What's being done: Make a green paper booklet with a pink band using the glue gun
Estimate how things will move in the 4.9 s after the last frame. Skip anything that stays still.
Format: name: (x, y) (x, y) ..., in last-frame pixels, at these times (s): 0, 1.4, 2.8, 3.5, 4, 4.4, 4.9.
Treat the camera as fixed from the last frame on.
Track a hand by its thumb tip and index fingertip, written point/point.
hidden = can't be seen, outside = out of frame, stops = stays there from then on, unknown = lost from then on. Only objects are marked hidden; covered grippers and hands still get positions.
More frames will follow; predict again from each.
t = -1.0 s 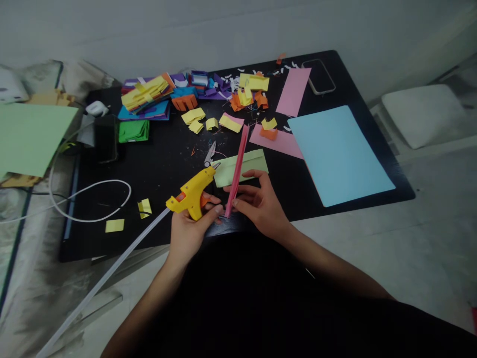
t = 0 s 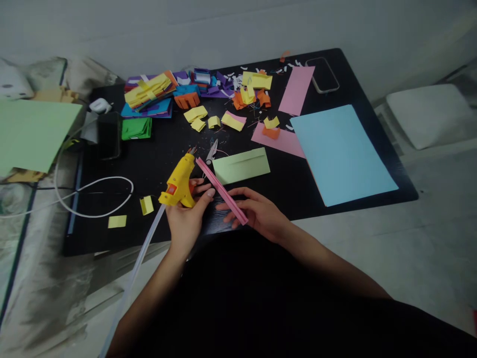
yellow hot glue gun: (180, 180) (199, 222) (160, 190) (165, 169) stops
narrow folded pink paper strip: (221, 191) (260, 157) (267, 152) (249, 166) (290, 182) (259, 183) (244, 183)
left hand: (214, 190)/(198, 183) (205, 231)/(210, 226) (169, 201)/(166, 196) (166, 181)/(161, 170) (239, 208)/(235, 204) (219, 203)/(215, 204) (193, 193)/(196, 195)
right hand: (232, 202)/(229, 196) (245, 182)/(258, 175) (257, 173)/(258, 167) (242, 184)/(246, 168) (232, 203)/(244, 198) (285, 168)/(284, 171) (293, 165)/(291, 169)

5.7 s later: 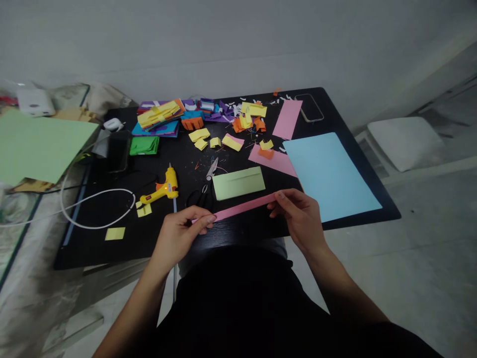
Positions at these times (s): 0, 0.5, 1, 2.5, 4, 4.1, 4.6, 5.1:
yellow hot glue gun: (168, 185) (168, 185) (168, 185) (166, 179) hidden (203, 219) (198, 218) (172, 200)
narrow folded pink paper strip: (245, 207) (249, 204) (242, 209) (239, 211) (232, 215) stops
left hand: (213, 217)/(213, 221) (225, 223)/(224, 224) (226, 230)/(226, 232) (163, 193)/(161, 182) unknown
right hand: (274, 193)/(273, 196) (245, 206)/(245, 207) (239, 205)/(239, 200) (237, 210)/(242, 207) (231, 218)/(232, 208) (232, 217)/(232, 208) stops

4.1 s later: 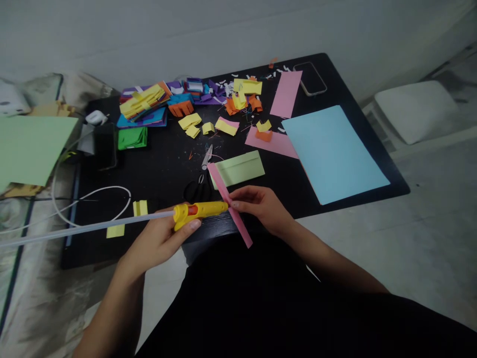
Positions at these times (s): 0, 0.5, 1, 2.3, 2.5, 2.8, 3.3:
yellow hot glue gun: (200, 211) (195, 211) (166, 194) (155, 175) stops
narrow folded pink paper strip: (230, 205) (229, 206) (231, 206) (227, 205) (237, 206) (245, 204) (244, 205)
left hand: (197, 221)/(196, 227) (193, 221)/(184, 233) (169, 204)/(169, 204) (209, 192)/(209, 190) (223, 204)/(221, 205) (221, 206)/(222, 208) (231, 225)/(240, 207)
right hand: (230, 206)/(229, 197) (230, 205)/(227, 199) (231, 203)/(230, 198) (240, 205)/(233, 204) (249, 201)/(238, 202) (248, 217)/(231, 209) (251, 228)/(241, 208)

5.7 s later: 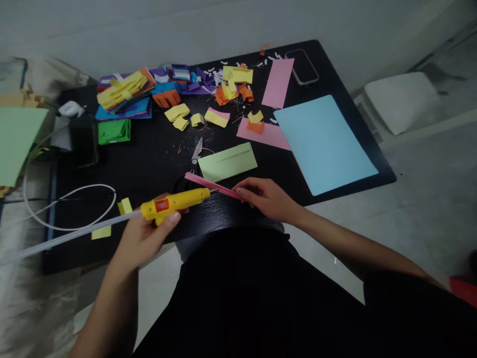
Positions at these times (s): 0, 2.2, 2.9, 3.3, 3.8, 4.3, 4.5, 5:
yellow hot glue gun: (175, 203) (160, 205) (196, 208) (159, 200) (140, 184) (146, 177) (142, 180) (142, 180)
narrow folded pink paper strip: (220, 188) (218, 187) (216, 187) (218, 187) (222, 186) (231, 198) stops
left hand: (181, 211)/(185, 208) (165, 213)/(170, 209) (197, 217)/(196, 223) (167, 210)/(167, 211) (144, 199)/(139, 185) (160, 198)/(158, 175) (219, 219)/(222, 195) (228, 224)/(225, 197)
right hand: (236, 191)/(232, 193) (234, 197)/(226, 190) (233, 198)/(226, 191) (233, 198)/(226, 190) (239, 192)/(232, 190) (242, 194)/(233, 196) (245, 199)/(235, 202) (253, 201)/(238, 200)

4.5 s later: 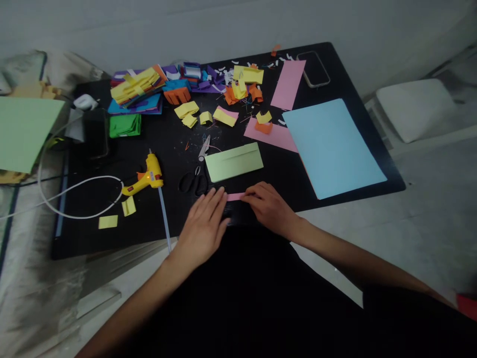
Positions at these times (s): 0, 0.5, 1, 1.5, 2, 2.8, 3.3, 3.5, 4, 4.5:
narrow folded pink paper strip: (236, 197) (236, 197) (237, 198) (238, 212) (238, 203) (237, 202) (236, 202) (236, 201) (240, 201) (235, 203)
left hand: (223, 217)/(227, 193) (230, 223)/(229, 195) (222, 225)/(220, 201) (212, 219)/(216, 213) (240, 232)/(239, 209) (227, 234)/(229, 210) (223, 235)/(225, 211) (222, 235)/(225, 211) (214, 227)/(217, 209) (218, 216)/(216, 210)
right hand: (249, 199)/(239, 201) (257, 201)/(242, 199) (252, 213)/(246, 201) (260, 205)/(252, 203) (243, 223)/(234, 207) (239, 225)/(231, 203) (249, 217)/(242, 201) (239, 222)/(229, 206) (270, 199)/(265, 182) (261, 195)/(256, 196)

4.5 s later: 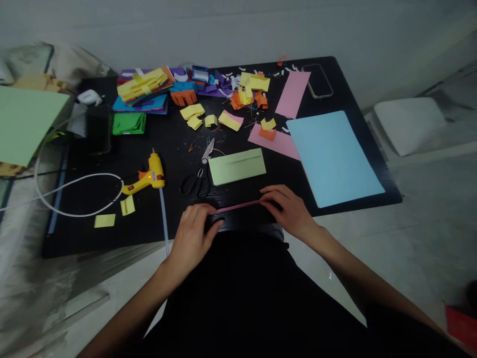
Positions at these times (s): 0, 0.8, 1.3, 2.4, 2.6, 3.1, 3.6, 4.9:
narrow folded pink paper strip: (237, 207) (244, 213) (251, 187) (238, 209) (237, 212) (237, 214) (239, 211) (244, 219)
left hand: (219, 219)/(217, 213) (231, 218)/(232, 216) (234, 209)/(237, 205) (240, 200)/(239, 202) (243, 199)/(239, 200) (240, 199)/(240, 202) (239, 196)/(238, 209) (241, 204)/(244, 211)
right hand: (263, 200)/(258, 202) (258, 206)/(257, 207) (245, 186)/(246, 184) (245, 177)/(239, 169) (239, 182)/(234, 173) (239, 184)/(231, 177) (235, 196)/(230, 187) (235, 199)/(232, 190)

